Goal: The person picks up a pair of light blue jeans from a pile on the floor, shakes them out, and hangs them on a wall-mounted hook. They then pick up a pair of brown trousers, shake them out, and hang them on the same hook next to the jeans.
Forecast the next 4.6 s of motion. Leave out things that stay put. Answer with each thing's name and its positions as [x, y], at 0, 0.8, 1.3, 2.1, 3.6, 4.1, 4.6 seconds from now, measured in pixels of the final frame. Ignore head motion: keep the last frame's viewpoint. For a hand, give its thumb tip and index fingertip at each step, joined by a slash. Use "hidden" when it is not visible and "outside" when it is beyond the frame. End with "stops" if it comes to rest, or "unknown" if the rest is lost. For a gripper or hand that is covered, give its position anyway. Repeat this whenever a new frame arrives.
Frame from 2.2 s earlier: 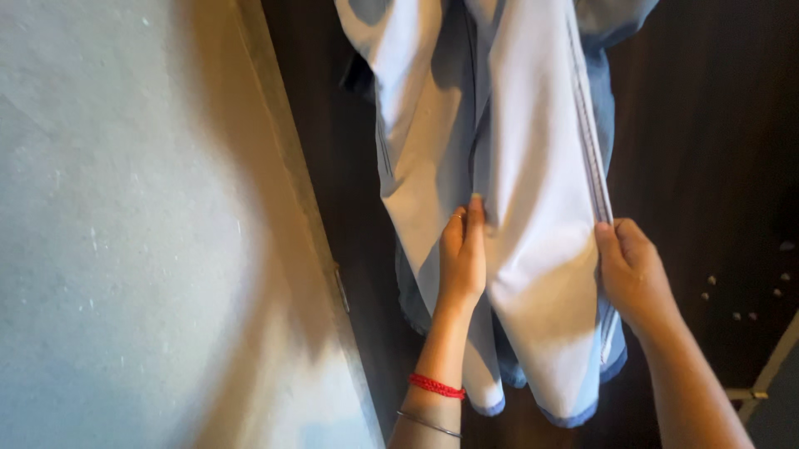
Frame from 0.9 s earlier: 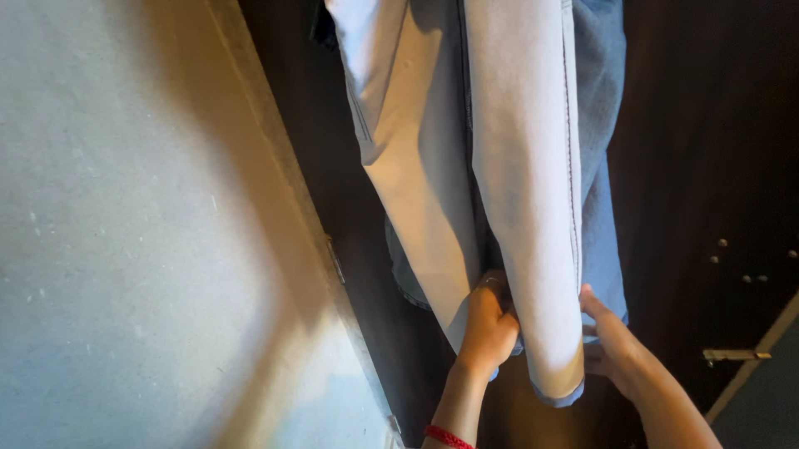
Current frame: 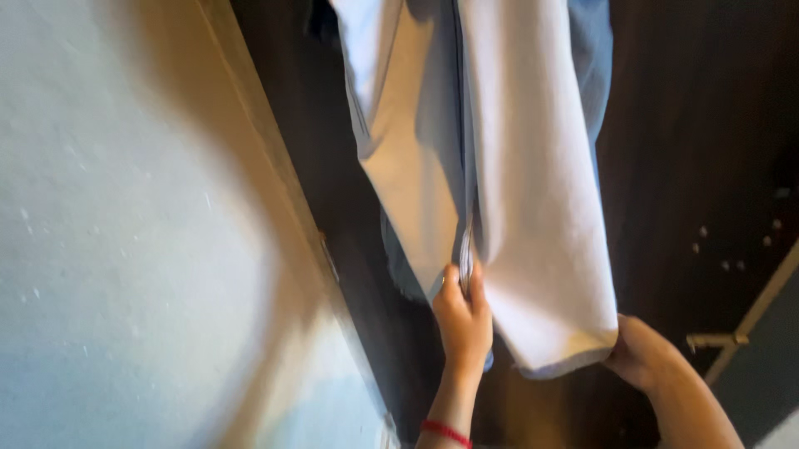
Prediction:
light blue jeans with elastic waistband: [487, 156] outside outside outside outside outside outside
left hand: [478, 272]/[471, 278] [429, 105]/[443, 31] outside outside outside outside outside
right hand: [604, 315]/[588, 321] [518, 121]/[500, 30] outside outside outside outside outside

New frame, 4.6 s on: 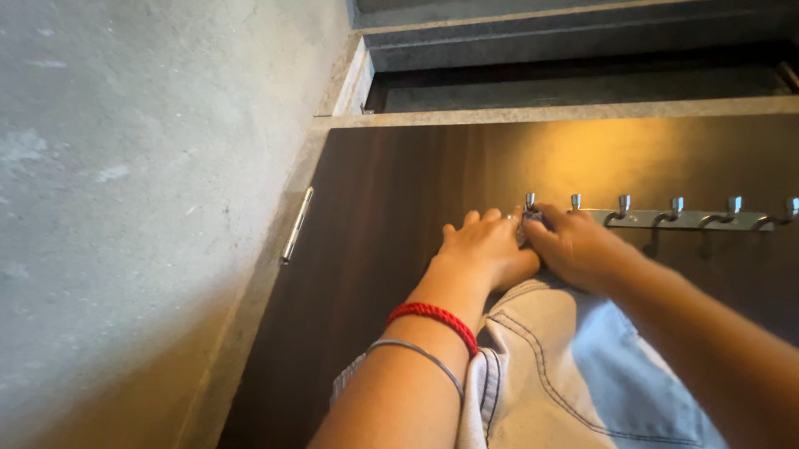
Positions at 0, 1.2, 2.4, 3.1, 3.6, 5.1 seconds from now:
light blue jeans with elastic waistband: [568, 380] outside outside hidden hidden hidden
left hand: [532, 255]/[521, 208] [503, 295]/[516, 242] unknown
right hand: [532, 227]/[536, 211] [567, 380]/[571, 305] unknown

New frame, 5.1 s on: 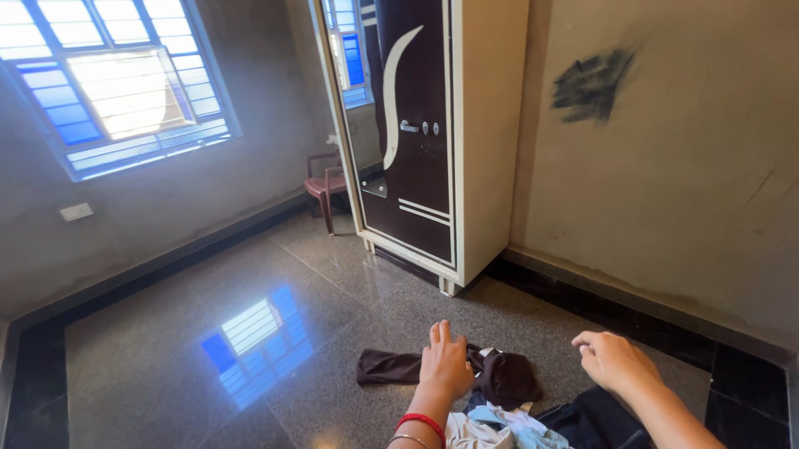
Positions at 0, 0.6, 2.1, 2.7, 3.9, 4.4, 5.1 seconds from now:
brown trousers: [487, 374] [487, 374] [487, 374] [475, 360] [496, 271] [500, 214] [528, 166]
left hand: [466, 366]/[460, 341] [486, 336]/[478, 319] [467, 381]/[457, 369] [466, 384]/[456, 373] [458, 287]/[461, 286] [468, 196]/[472, 184] [458, 222]/[453, 216]
right hand: [583, 349]/[575, 344] [555, 323]/[551, 321] [483, 383]/[482, 354] [484, 379]/[486, 377] [525, 247]/[529, 251] [508, 201]/[508, 183] [544, 82]/[529, 80]

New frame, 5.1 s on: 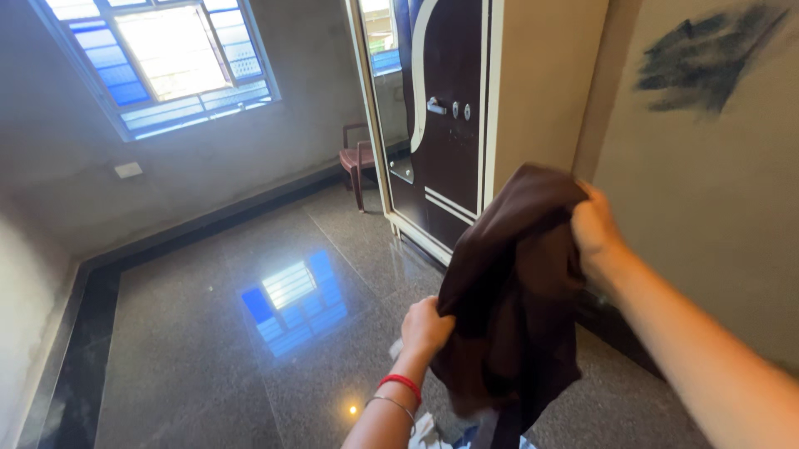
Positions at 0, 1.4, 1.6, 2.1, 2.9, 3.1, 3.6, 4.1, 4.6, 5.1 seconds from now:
brown trousers: [518, 299] [447, 354] [461, 383] [498, 392] [456, 354] [435, 352] [422, 343] [398, 268] [402, 319] [398, 329]
left hand: [445, 318]/[444, 306] [449, 227]/[442, 246] [458, 226]/[420, 233] [478, 232]/[464, 248] [393, 203]/[388, 202] [331, 206]/[335, 193] [306, 241]/[303, 243] [277, 173]/[263, 165] [280, 302]/[292, 305] [284, 276]/[283, 270]
right hand: [563, 187]/[544, 179] [450, 234]/[472, 242] [446, 256]/[448, 238] [453, 250]/[468, 234] [505, 316]/[498, 297] [550, 299]/[547, 283] [556, 256]/[555, 241] [486, 128]/[466, 115] [501, 299]/[503, 308] [471, 239]/[456, 252]

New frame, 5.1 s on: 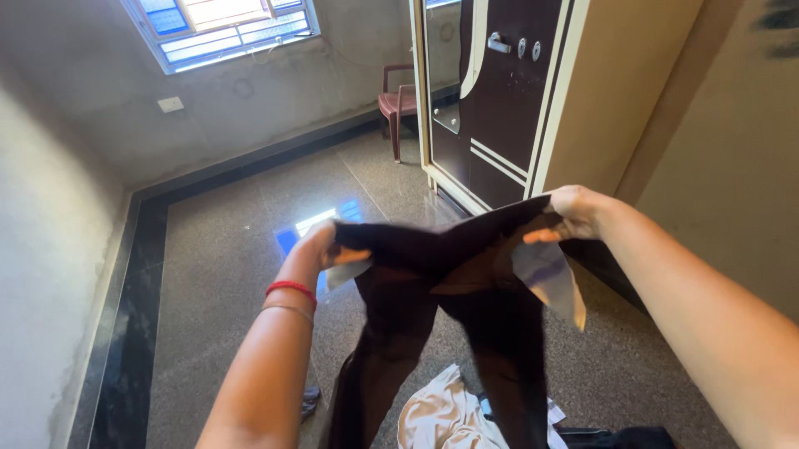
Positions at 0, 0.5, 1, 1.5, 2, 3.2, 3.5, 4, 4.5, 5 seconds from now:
brown trousers: [449, 293] [433, 58] [453, 290] [466, 281] [430, 299] [435, 278] [423, 277] [442, 289] [407, 272] [367, 300]
left hand: [332, 229]/[330, 223] [270, 108]/[281, 74] [300, 202]/[313, 206] [317, 187]/[335, 174] [317, 210]/[315, 209] [296, 213]/[305, 202] [302, 187]/[318, 172] [281, 173]/[295, 159] [263, 196]/[256, 181] [236, 260]/[242, 253]
right hand: [543, 203]/[523, 216] [565, 87]/[551, 86] [569, 206]/[548, 206] [564, 165]/[548, 169] [554, 195]/[539, 200] [552, 180]/[539, 177] [533, 159]/[509, 151] [528, 186]/[494, 177] [543, 159]/[527, 152] [441, 198]/[433, 193]

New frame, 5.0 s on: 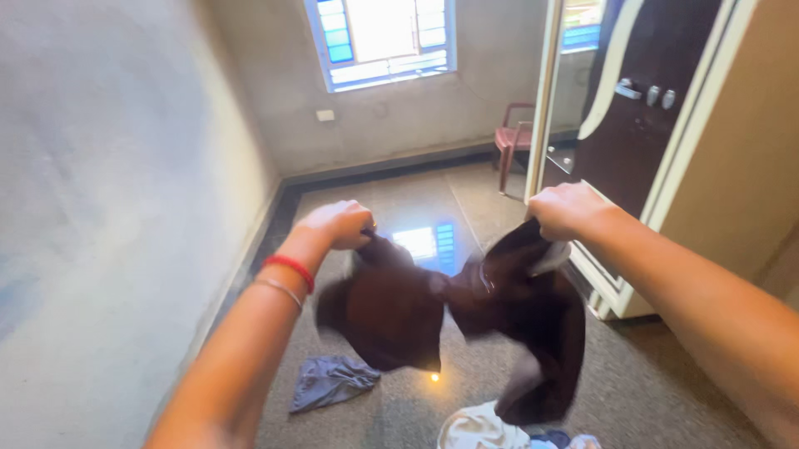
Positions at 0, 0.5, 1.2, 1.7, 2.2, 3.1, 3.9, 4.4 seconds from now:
brown trousers: [456, 299] [335, 336] [76, 414] outside outside hidden hidden hidden
left hand: [358, 233]/[362, 230] [176, 208]/[187, 213] outside outside outside unknown
right hand: [552, 223]/[544, 217] [429, 220]/[419, 221] [122, 235]/[128, 261] outside outside unknown

